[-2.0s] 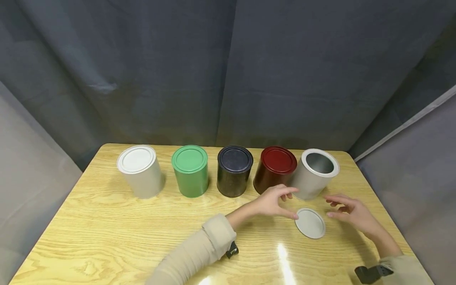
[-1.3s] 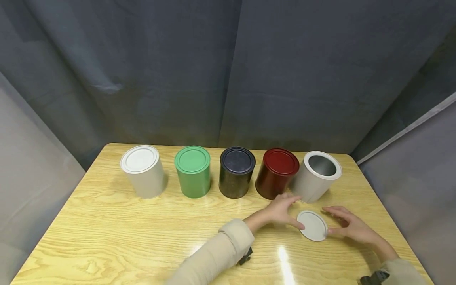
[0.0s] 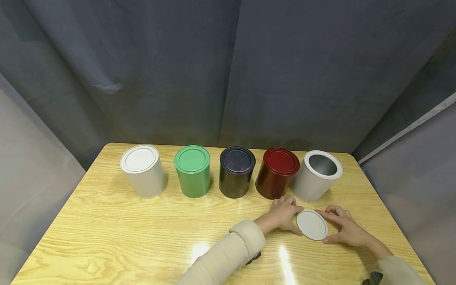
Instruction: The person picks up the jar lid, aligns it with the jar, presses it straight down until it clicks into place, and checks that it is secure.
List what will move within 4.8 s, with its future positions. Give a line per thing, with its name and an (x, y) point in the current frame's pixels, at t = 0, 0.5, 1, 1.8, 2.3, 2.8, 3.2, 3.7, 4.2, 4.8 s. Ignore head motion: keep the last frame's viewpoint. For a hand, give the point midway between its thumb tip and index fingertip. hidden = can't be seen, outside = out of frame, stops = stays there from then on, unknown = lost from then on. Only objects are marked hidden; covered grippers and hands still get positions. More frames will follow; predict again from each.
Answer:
round light gray jar lid: (312, 225) (312, 225) (312, 223) (317, 219) (319, 215) (323, 211) (327, 207) (331, 201) (335, 190) (337, 175)
left hand: (307, 220) (308, 220) (308, 218) (312, 213) (313, 210) (317, 206) (319, 201) (323, 195) (325, 185) (326, 170)
right hand: (322, 223) (322, 224) (322, 223) (327, 218) (330, 214) (334, 211) (338, 208) (342, 202) (347, 192) (349, 177)

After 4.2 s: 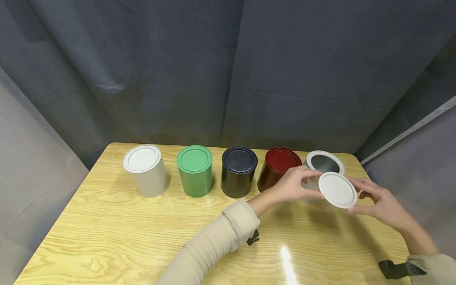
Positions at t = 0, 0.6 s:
round light gray jar lid: (338, 190) (339, 175)
left hand: (327, 186) (328, 171)
right hand: (350, 193) (351, 178)

